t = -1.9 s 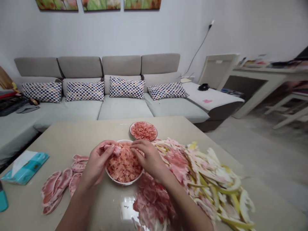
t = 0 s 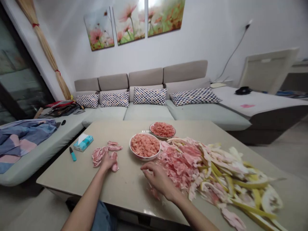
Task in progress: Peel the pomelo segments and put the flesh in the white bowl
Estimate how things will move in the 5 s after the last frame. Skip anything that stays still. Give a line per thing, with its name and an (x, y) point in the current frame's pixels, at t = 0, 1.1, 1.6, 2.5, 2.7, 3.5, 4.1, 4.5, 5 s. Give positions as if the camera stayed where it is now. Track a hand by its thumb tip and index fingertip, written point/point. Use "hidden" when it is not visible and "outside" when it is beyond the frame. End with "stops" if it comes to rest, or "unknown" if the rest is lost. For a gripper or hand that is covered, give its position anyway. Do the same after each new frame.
pink pomelo segment: hidden (135, 168) (139, 177) (145, 179) (146, 182) (139, 180) (146, 181) (152, 179) (143, 169)
right hand: (145, 170)/(141, 170) (147, 182)/(144, 188) (180, 169)/(174, 166) (150, 188)/(153, 192) (151, 192)/(153, 195) (188, 169)/(189, 174) (151, 177)/(147, 170) (152, 170)/(148, 164) (151, 180)/(147, 181)

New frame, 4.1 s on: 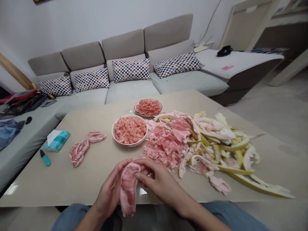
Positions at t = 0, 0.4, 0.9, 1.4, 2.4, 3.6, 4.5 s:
pink pomelo segment: (128, 187) (137, 180) (124, 169) stops
left hand: (120, 165)/(131, 161) (130, 172)/(140, 168) (126, 175)/(123, 159) (121, 172)/(118, 157) (127, 180)/(119, 162) (120, 175)/(116, 156) (120, 170)/(116, 160)
right hand: (137, 173)/(131, 164) (137, 163)/(133, 156) (137, 176)/(133, 178) (154, 159)/(150, 162) (142, 172)/(136, 173) (158, 161)/(155, 163) (141, 168)/(137, 164)

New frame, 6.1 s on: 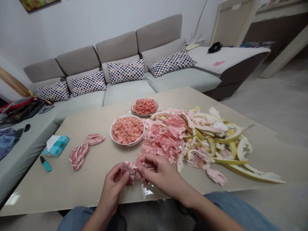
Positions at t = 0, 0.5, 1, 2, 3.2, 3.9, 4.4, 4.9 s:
pink pomelo segment: (130, 172) (130, 171) (128, 172) (127, 172) (133, 179) (126, 184) (130, 183) (131, 186)
left hand: (129, 172)/(131, 166) (133, 175)/(133, 168) (126, 169)/(128, 170) (124, 168)/(126, 165) (130, 176)/(135, 168) (126, 173)/(137, 168) (127, 175)/(134, 167) (131, 177)/(137, 173)
right hand: (137, 170)/(136, 168) (141, 170)/(139, 174) (160, 151)/(153, 153) (157, 152)/(155, 155) (138, 176)/(136, 177) (155, 156)/(160, 167) (135, 177)/(131, 178) (138, 179)/(139, 185)

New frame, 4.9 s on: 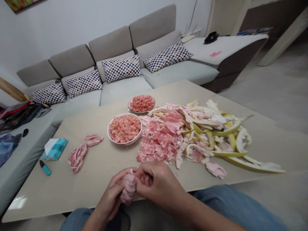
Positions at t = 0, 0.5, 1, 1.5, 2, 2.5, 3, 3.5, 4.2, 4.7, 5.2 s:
pink pomelo segment: (128, 187) (123, 180) (126, 169) (121, 165) (120, 166) (115, 163) (116, 166) (110, 169) (112, 182) (111, 184) (110, 176)
left hand: (129, 177)/(135, 173) (123, 169)/(131, 165) (124, 169)/(123, 159) (123, 169)/(117, 156) (123, 172)/(115, 159) (113, 165)/(111, 154) (110, 163)/(111, 156) (115, 174)/(108, 163) (121, 182)/(110, 177) (119, 183)/(108, 176) (104, 177)/(106, 167)
right hand: (135, 179)/(136, 185) (149, 154)/(151, 162) (149, 159)/(144, 160) (134, 170)/(130, 169) (134, 174)/(133, 178) (146, 160)/(140, 161) (149, 161)/(147, 164) (125, 176)/(126, 176) (130, 172)/(128, 175) (129, 173)/(125, 172) (140, 163)/(140, 167)

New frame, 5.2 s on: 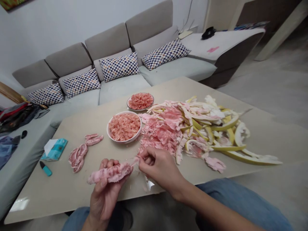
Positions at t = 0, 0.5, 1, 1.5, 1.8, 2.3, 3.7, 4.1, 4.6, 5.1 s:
pink pomelo segment: (111, 174) (111, 166) (115, 166) (117, 166) (117, 166) (121, 171) (118, 171) (119, 174) (119, 171) (117, 171)
left hand: (105, 175)/(106, 166) (101, 163)/(100, 161) (106, 162)/(104, 158) (111, 165)/(112, 157) (112, 166)/(113, 158) (114, 165)/(113, 161) (112, 167)/(113, 163) (111, 171)/(115, 161) (111, 165)/(114, 158) (110, 164)/(113, 155)
right hand: (141, 161)/(141, 164) (152, 151)/(145, 151) (129, 175)/(125, 172) (131, 171)/(128, 175) (136, 171)/(134, 176) (141, 169)/(137, 173) (131, 174)/(127, 173) (135, 173)/(131, 178) (141, 159)/(139, 164) (138, 166)/(130, 165)

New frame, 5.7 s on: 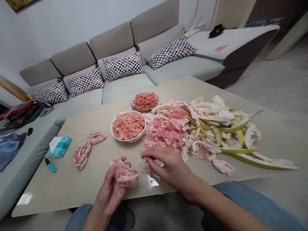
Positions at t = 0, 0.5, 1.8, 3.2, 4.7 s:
pink pomelo segment: (125, 175) (119, 171) (128, 181) (125, 165) (132, 173)
left hand: (117, 164)/(123, 158) (111, 159)/(122, 161) (123, 162)/(130, 167) (127, 165)/(123, 159) (138, 176)/(127, 159)
right hand: (150, 157)/(142, 158) (159, 150)/(152, 142) (140, 175)/(139, 180) (137, 170)/(136, 170) (139, 167)/(136, 168)

